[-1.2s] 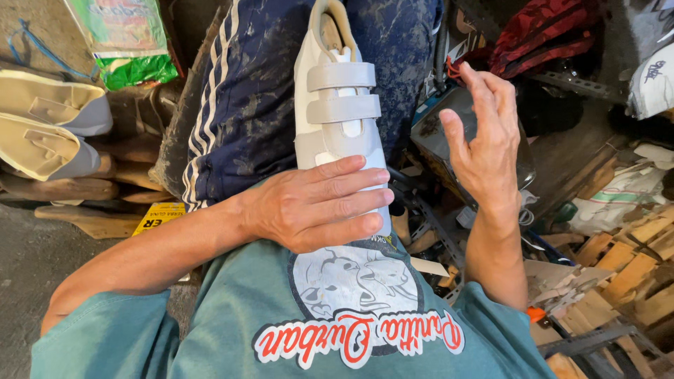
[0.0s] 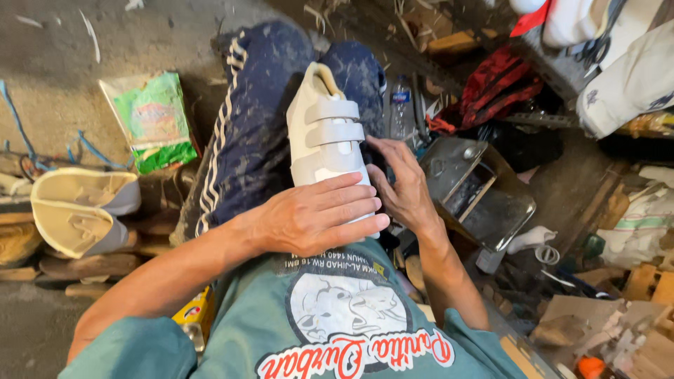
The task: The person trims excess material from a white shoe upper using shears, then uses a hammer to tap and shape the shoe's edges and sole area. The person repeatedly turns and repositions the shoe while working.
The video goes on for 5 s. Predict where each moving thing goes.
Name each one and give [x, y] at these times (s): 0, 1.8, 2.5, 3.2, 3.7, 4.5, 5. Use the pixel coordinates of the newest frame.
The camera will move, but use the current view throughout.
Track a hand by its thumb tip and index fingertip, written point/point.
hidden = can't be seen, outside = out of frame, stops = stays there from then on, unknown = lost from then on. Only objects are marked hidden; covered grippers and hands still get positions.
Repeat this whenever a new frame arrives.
white velcro-strap shoe: [329, 142] [319, 130] [324, 136] [329, 130] [329, 128] [326, 127] [324, 131]
wooden-handled hammer: hidden hidden [362, 170] [363, 184] stops
left hand: [357, 239]/[384, 225] [332, 90]/[341, 71] [341, 97]/[346, 80] [343, 84]/[349, 84] [343, 85]/[349, 84] [340, 99]/[348, 72] [339, 99]/[348, 73]

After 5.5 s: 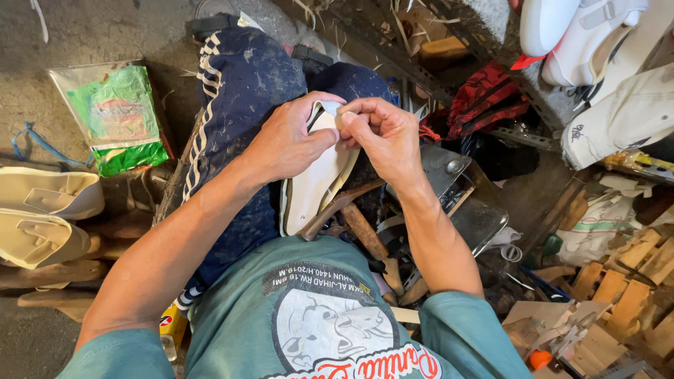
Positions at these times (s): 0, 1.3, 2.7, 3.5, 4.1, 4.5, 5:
white velcro-strap shoe: [316, 172] [320, 182] [325, 175] [311, 155] [311, 234] [363, 226] [365, 203]
wooden-handled hammer: [353, 216] [386, 142] [470, 58] hidden hidden hidden hidden
black-handled metal pincers: [352, 238] [352, 238] [352, 238] [350, 233] [374, 266] [397, 289] [394, 263]
left hand: [336, 141]/[346, 105] [334, 147]/[349, 117] [327, 181]/[316, 126] [271, 207]/[238, 124] [326, 270]/[282, 197] [360, 251]/[379, 207] [354, 233]/[375, 173]
right hand: [347, 121]/[344, 114] [379, 173]/[375, 154] [452, 82]/[461, 70] [363, 245]/[369, 233] [372, 289]/[361, 284] [396, 314]/[379, 282] [386, 283]/[377, 255]

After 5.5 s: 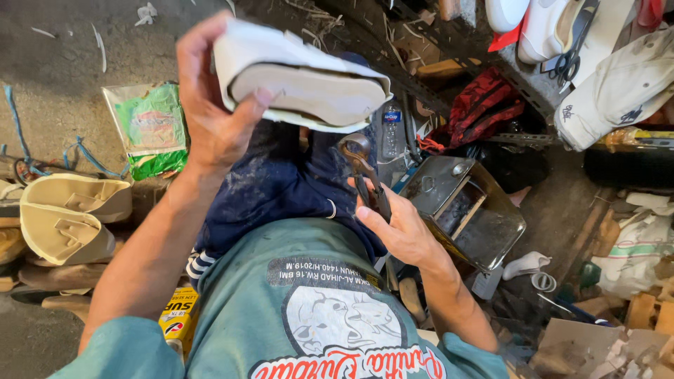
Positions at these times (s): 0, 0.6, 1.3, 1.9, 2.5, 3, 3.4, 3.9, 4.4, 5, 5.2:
white velcro-strap shoe: [300, 79] [314, 108] [306, 124] [330, 98] [333, 99] [325, 104] [324, 118] [329, 113] [306, 92] [298, 120] [298, 134]
black-handled metal pincers: [363, 174] [363, 168] [365, 184] [371, 134] [368, 139] [361, 155] [382, 140] [387, 130] [389, 155] [310, 188] [316, 198]
left hand: [266, 95]/[222, 37] [331, 147]/[340, 94] [333, 141]/[345, 114] [342, 126]/[357, 92] [345, 128]/[361, 92] [363, 128]/[354, 102] [354, 114]/[332, 110] [341, 128]/[338, 115] [278, 119]/[263, 82] [274, 158]/[267, 132] [267, 166]/[275, 150]
right hand: [361, 211]/[358, 208] [364, 196]/[363, 173] [367, 215]/[368, 202] [369, 162]/[367, 171] [366, 164]/[367, 161] [361, 174]/[362, 177] [376, 176]/[391, 144] [371, 159]/[387, 134] [374, 183]/[370, 175] [320, 213]/[319, 188] [324, 227]/[320, 214]

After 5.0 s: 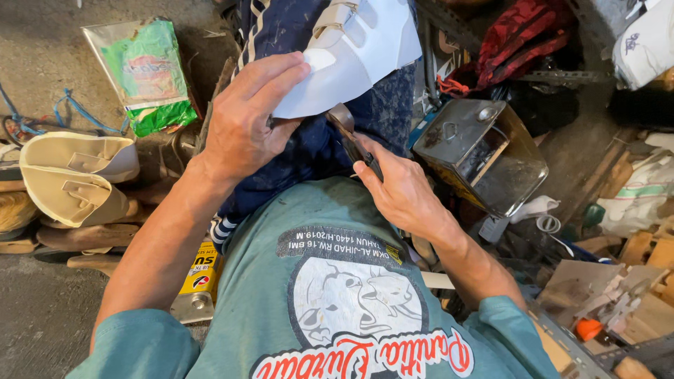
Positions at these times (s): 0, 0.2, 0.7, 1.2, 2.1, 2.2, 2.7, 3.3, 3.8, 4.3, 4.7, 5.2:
white velcro-strap shoe: [342, 58] [344, 76] [356, 56] outside outside outside [370, 3] [360, 10] [362, 1] outside [351, 37] [353, 36]
black-handled metal pincers: [353, 142] [359, 154] [366, 124] [368, 67] [365, 66] [364, 66] [354, 87] [365, 74] [375, 65] [605, 85] [436, 106] [437, 92]
left hand: [311, 108]/[307, 74] [306, 117]/[317, 97] [317, 96]/[319, 65] [328, 34]/outside [324, 30]/outside [324, 31]/outside [317, 68]/[319, 6] [333, 37]/[319, 16] [328, 58]/[320, 7] [333, 34]/outside [332, 71]/[345, 40] [336, 76]/[349, 40]
right hand: [361, 170]/[357, 142] [367, 186]/[358, 170] [374, 163]/[373, 139] [379, 94]/[378, 83] [375, 91]/[366, 88] [377, 93]/[366, 89] [362, 111]/[367, 115] [373, 114]/[386, 67] [393, 80]/[404, 43] [470, 106]/[513, 96] [426, 111]/[413, 117] [420, 102]/[411, 104]

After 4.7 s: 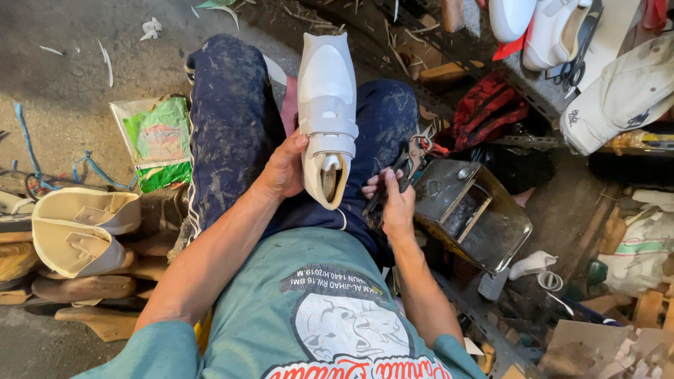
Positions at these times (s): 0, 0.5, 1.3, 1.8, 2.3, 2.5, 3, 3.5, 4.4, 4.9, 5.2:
white velcro-strap shoe: [326, 118] [329, 117] [314, 118] [313, 124] [332, 115] [341, 109] [363, 155] [360, 104] [346, 125] [366, 146] [362, 131]
black-handled metal pincers: [403, 172] [406, 160] [404, 160] [404, 158] [382, 181] [371, 188] [398, 234] [384, 163] [376, 204] [398, 217] [387, 187]
left hand: [310, 144]/[323, 120] [314, 148]/[327, 120] [298, 108]/[317, 104] [293, 109]/[320, 110] [343, 163]/[303, 83] [350, 150]/[346, 82] [366, 190]/[389, 147] [370, 135]/[372, 75] [358, 168]/[344, 93] [350, 169]/[388, 134] [355, 152]/[374, 99]
right hand: [395, 176]/[384, 180] [391, 168]/[385, 169] [391, 167]/[383, 168] [390, 167]/[382, 168] [377, 203]/[368, 214] [374, 216]/[359, 198] [405, 260]/[389, 250] [378, 187]/[366, 192] [381, 230]/[377, 211] [400, 243]/[390, 229] [386, 211]/[380, 217]

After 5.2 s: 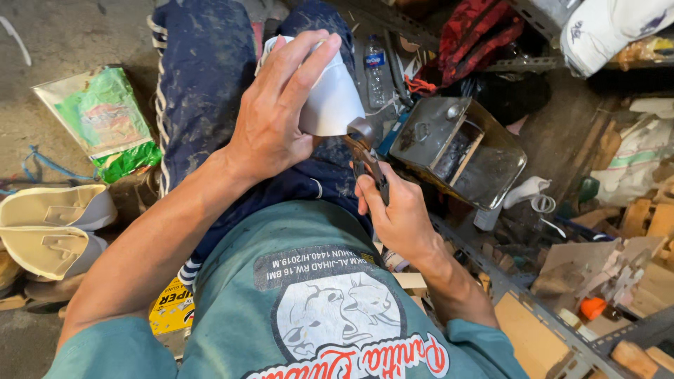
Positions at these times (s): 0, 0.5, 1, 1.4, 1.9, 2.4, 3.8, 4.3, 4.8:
white velcro-strap shoe: [324, 93] [294, 88] [294, 96] [247, 55] [287, 102] [299, 87] [281, 106] [276, 74] [288, 71]
black-handled metal pincers: [364, 156] [346, 179] [346, 189] [346, 189] [346, 189] [346, 189] [384, 184] [375, 135] [365, 124]
left hand: [322, 119]/[331, 52] [316, 128]/[280, 34] [306, 133]/[285, 58] [194, 82]/[104, 5] [289, 162]/[291, 84] [248, 79]/[295, 46] [257, 131]/[305, 81] [301, 120]/[303, 47] [308, 76]/[298, 87]
right hand: [366, 185]/[361, 190] [355, 208]/[354, 182] [384, 87]/[381, 57] [410, 87]/[406, 61] [376, 172]/[373, 164] [362, 168]/[355, 159] [397, 192]/[364, 185] [377, 163]/[374, 145] [374, 153]/[370, 126]

